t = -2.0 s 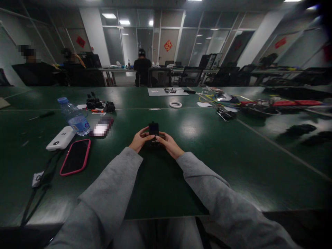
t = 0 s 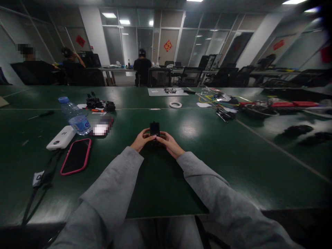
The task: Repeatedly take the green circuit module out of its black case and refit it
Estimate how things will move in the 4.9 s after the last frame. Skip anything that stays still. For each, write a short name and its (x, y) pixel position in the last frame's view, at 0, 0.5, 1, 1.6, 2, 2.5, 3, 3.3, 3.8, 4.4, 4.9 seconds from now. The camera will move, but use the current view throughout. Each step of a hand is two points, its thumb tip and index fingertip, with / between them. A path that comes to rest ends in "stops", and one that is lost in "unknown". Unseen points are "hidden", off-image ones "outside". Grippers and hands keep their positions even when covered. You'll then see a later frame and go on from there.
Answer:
black plastic case: (155, 133) (155, 133) (155, 133) (156, 134) (148, 132) (150, 135) (156, 133) stops
left hand: (154, 136)/(151, 129) (155, 137)/(152, 129) (155, 136)/(152, 129) (151, 131)/(151, 130) (141, 125)/(151, 128) (144, 126)/(154, 131) (152, 132)/(155, 129) (155, 137)/(153, 128) stops

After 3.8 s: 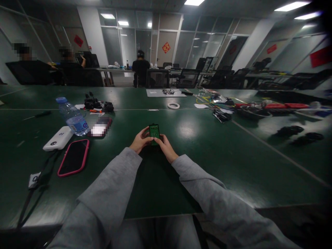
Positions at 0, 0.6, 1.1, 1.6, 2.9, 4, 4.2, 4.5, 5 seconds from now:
black plastic case: (155, 135) (154, 134) (155, 135) (154, 135) (156, 136) (148, 140) (149, 139) (149, 139) (151, 141)
green circuit module with screen: (155, 135) (154, 134) (155, 135) (154, 135) hidden (149, 140) (149, 138) (149, 138) (151, 141)
left hand: (153, 138)/(150, 127) (153, 137)/(150, 128) (153, 138)/(150, 128) (153, 139)/(151, 129) (152, 132)/(155, 132) (137, 127)/(153, 128) (137, 127)/(152, 128) (137, 127)/(153, 128) (142, 127)/(157, 130)
right hand: (155, 138)/(156, 136) (156, 137)/(156, 136) (156, 137)/(156, 136) (156, 138)/(157, 135) (154, 142)/(159, 132) (145, 151)/(152, 134) (147, 149)/(154, 134) (146, 148)/(153, 135) (152, 138)/(153, 137)

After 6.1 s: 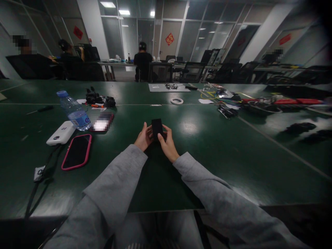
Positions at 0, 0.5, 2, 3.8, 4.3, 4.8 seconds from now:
black plastic case: (157, 130) (156, 131) (160, 129) hidden hidden (250, 134)
left hand: (145, 122)/(155, 126) (146, 124)/(153, 125) (141, 126)/(150, 124) (138, 123)/(147, 125) stops
right hand: (159, 134)/(163, 125) (156, 137)/(159, 126) (167, 127)/(162, 127) unknown

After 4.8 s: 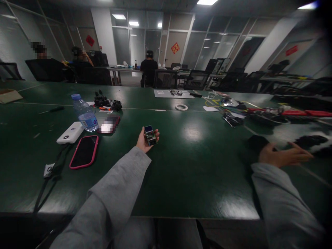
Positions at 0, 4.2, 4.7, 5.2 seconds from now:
black plastic case: (257, 144) hidden hidden (226, 135)
left hand: (145, 127)/(153, 129) (157, 133)/(159, 131) stops

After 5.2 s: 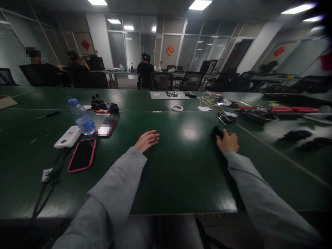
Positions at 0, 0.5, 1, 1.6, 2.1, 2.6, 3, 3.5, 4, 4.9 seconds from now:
black plastic case: (218, 133) (157, 137) stops
right hand: (212, 134)/(218, 129) (161, 134)/(158, 135) (164, 134)/(161, 136) (160, 137)/(159, 134) (160, 139)/(161, 133) stops

